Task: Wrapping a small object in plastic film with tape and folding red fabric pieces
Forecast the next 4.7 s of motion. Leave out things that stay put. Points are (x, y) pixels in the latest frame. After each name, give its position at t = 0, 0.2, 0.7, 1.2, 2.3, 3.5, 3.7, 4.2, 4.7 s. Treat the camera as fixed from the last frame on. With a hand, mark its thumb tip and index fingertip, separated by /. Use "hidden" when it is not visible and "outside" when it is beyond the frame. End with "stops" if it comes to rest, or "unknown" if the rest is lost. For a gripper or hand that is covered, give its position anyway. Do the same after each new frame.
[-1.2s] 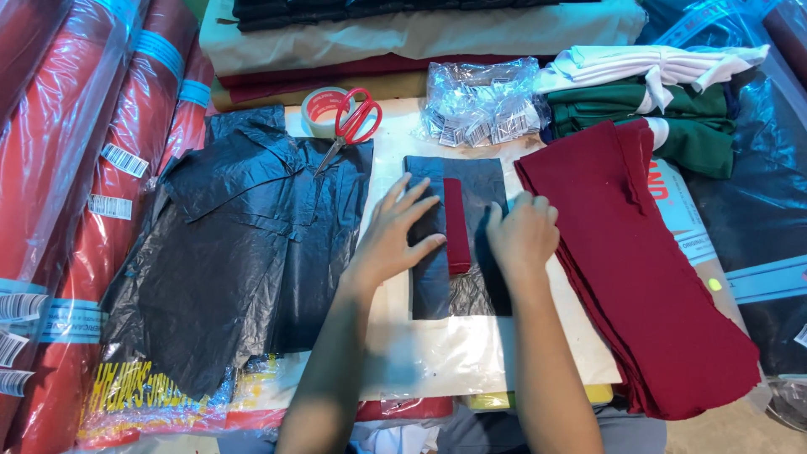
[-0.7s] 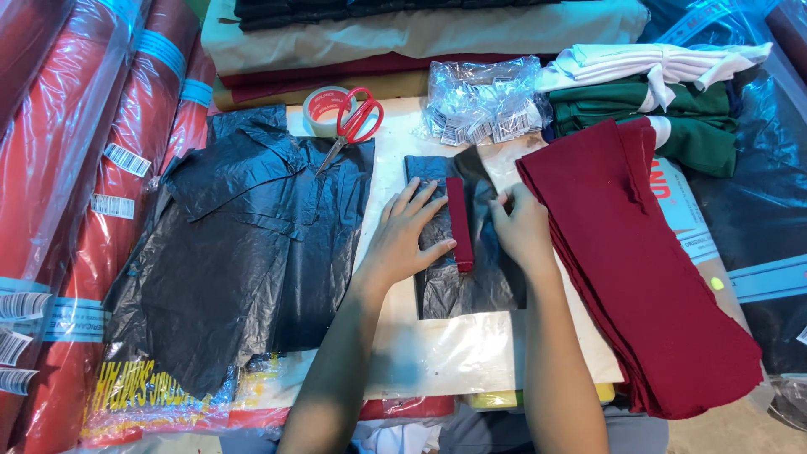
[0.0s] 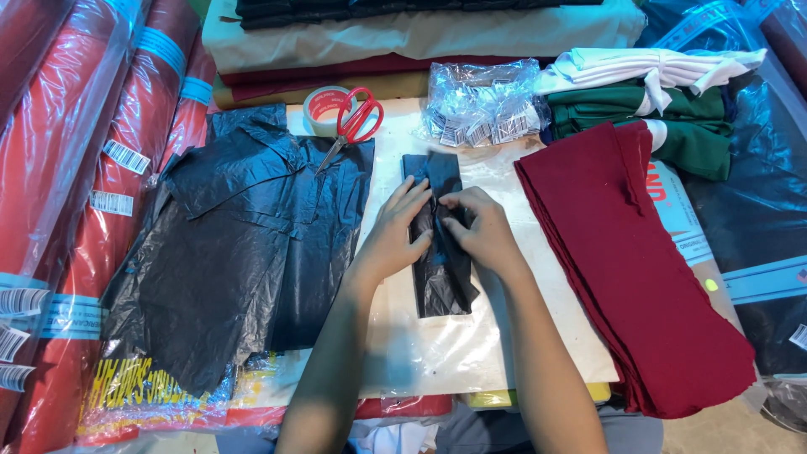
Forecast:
small black plastic wrap around folded red fabric: (438, 235) (437, 235) (437, 236) (443, 234) (440, 233) (371, 186) (364, 188) (438, 230) (450, 230)
left hand: (427, 230)/(432, 190) (427, 234)/(426, 183) (423, 229)/(428, 200) (437, 230)/(434, 202) (424, 221)/(428, 184) (360, 177)/(329, 170) (342, 176)/(316, 173) (432, 203)/(396, 177) (430, 206)/(401, 173)
right hand: (447, 221)/(442, 199) (442, 224)/(438, 200) (436, 227)/(438, 197) (479, 191)/(472, 181) (440, 218)/(469, 180) (423, 216)/(447, 251) (429, 230)/(443, 254) (444, 216)/(439, 196) (443, 216)/(448, 194)

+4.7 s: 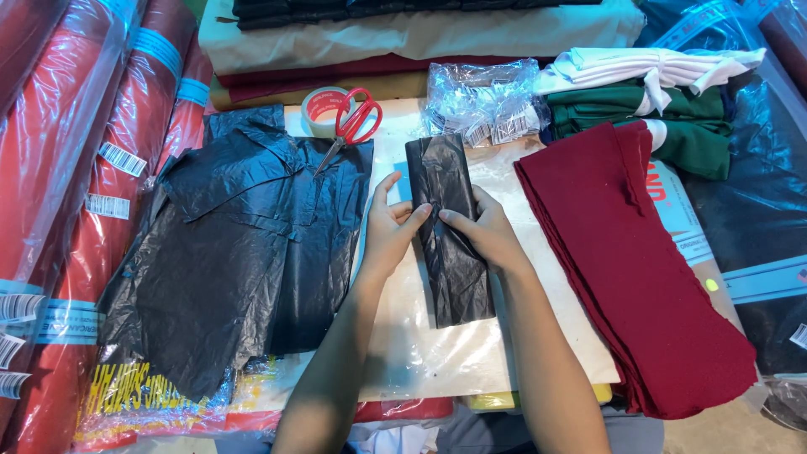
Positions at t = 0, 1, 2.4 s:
left hand: (428, 207)/(399, 174) (424, 211)/(397, 172) (341, 143)/(333, 114)
right hand: (441, 217)/(447, 195) (444, 214)/(455, 186) (436, 231)/(427, 217)

